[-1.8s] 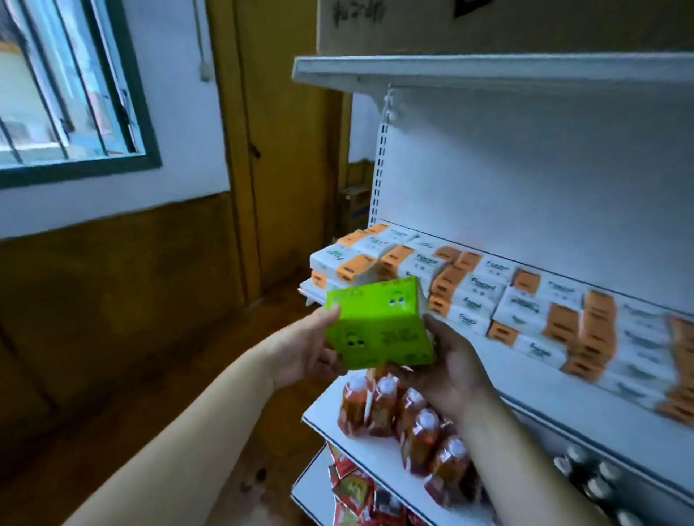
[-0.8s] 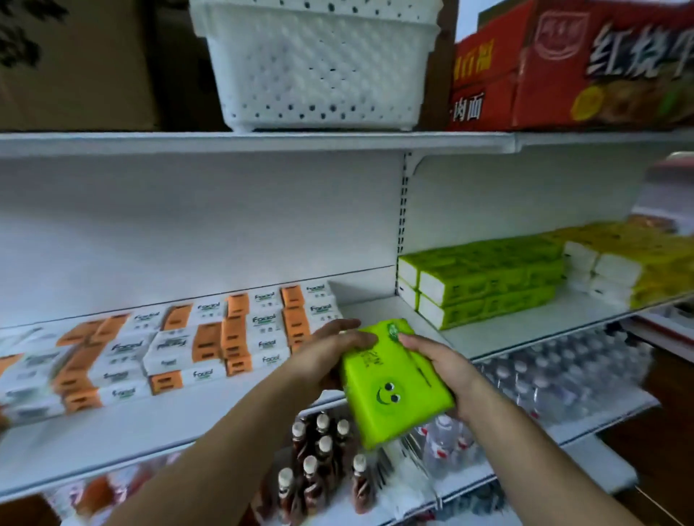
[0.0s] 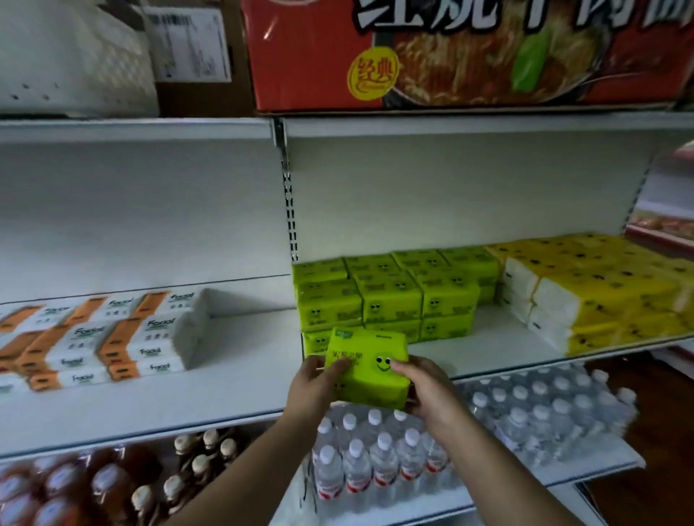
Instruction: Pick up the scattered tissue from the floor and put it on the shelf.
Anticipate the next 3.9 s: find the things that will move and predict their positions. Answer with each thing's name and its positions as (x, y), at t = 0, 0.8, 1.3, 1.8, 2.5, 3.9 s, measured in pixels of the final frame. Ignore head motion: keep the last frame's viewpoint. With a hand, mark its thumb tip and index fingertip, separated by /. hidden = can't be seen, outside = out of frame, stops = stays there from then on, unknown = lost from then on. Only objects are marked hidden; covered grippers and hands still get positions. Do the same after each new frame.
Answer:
green tissue pack: (368, 367) (531, 330) (530, 312) (509, 301) stops
left hand: (345, 358)/(339, 364) (501, 335)/(496, 345) (494, 335)/(488, 335) (489, 337)/(483, 327) (419, 361)/(419, 347) unknown
right hand: (387, 362)/(385, 364) (529, 332)/(533, 319) (521, 353)/(530, 318) (500, 337)/(498, 316) (447, 346)/(447, 343) outside

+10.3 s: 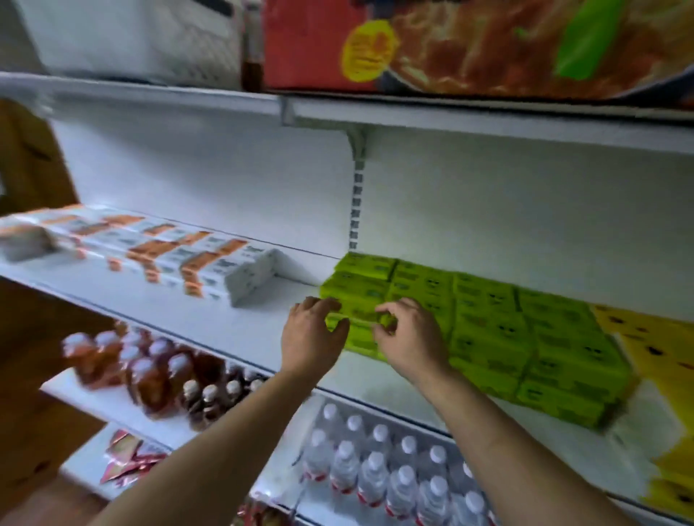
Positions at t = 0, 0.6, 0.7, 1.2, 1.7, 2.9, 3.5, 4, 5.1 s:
green tissue pack: hidden outside outside outside outside outside outside outside (266, 301)
left hand: (344, 319)/(337, 305) outside outside outside outside outside outside outside (252, 283)/(257, 288)
right hand: (375, 325)/(376, 313) outside outside outside outside outside outside outside (275, 304)/(274, 307)

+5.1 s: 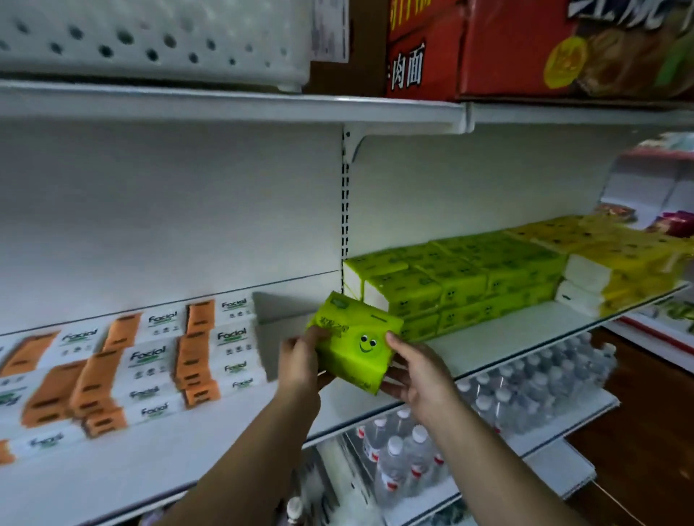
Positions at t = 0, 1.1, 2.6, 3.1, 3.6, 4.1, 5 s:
green tissue pack: (355, 342) (446, 347) hidden hidden hidden hidden (464, 362)
left hand: (324, 332)/(320, 337) (432, 356)/(421, 372) outside unknown
right hand: (382, 336)/(377, 340) (452, 343)/(448, 344) outside unknown

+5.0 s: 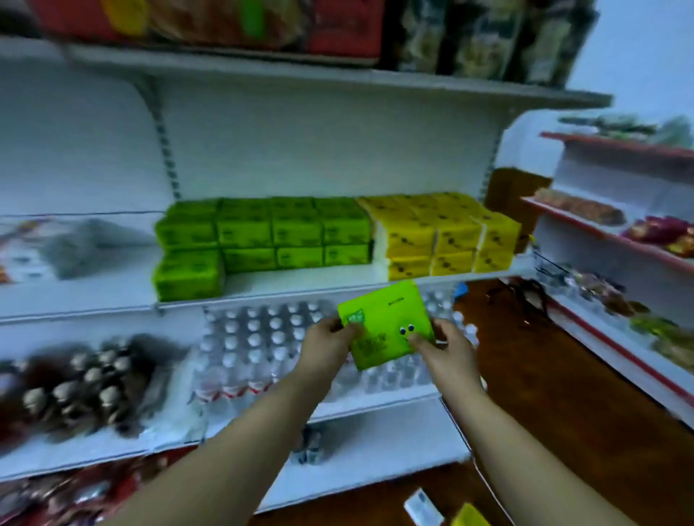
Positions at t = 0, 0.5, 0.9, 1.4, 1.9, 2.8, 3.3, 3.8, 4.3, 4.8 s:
green tissue pack: (386, 323) (228, 255) (187, 247) stops
green tissue pack: outside outside outside outside outside outside outside outside outside (676, 487)
left hand: (356, 330)/(361, 328) (199, 263)/(193, 256) (172, 258)/(172, 249) (165, 249)/(141, 233) (325, 324)/(322, 309) outside outside outside outside (632, 469)/(613, 453)
right hand: (408, 336)/(414, 328) (243, 258)/(248, 264) (199, 257)/(207, 255) (204, 258)/(228, 256) (362, 349)/(369, 348) outside outside outside outside outside

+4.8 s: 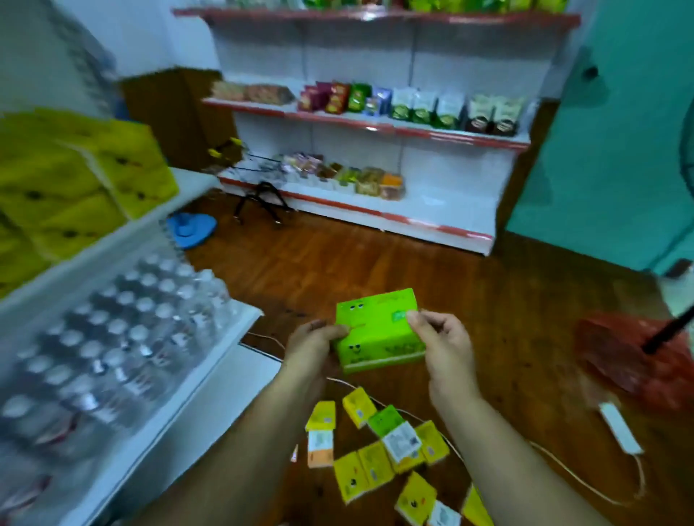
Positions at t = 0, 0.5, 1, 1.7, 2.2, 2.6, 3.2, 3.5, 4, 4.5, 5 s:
green tissue pack: (378, 329) outside hidden outside outside outside outside hidden hidden hidden hidden
left hand: (353, 334)/(340, 325) outside unknown
right hand: (406, 314)/(414, 313) outside unknown

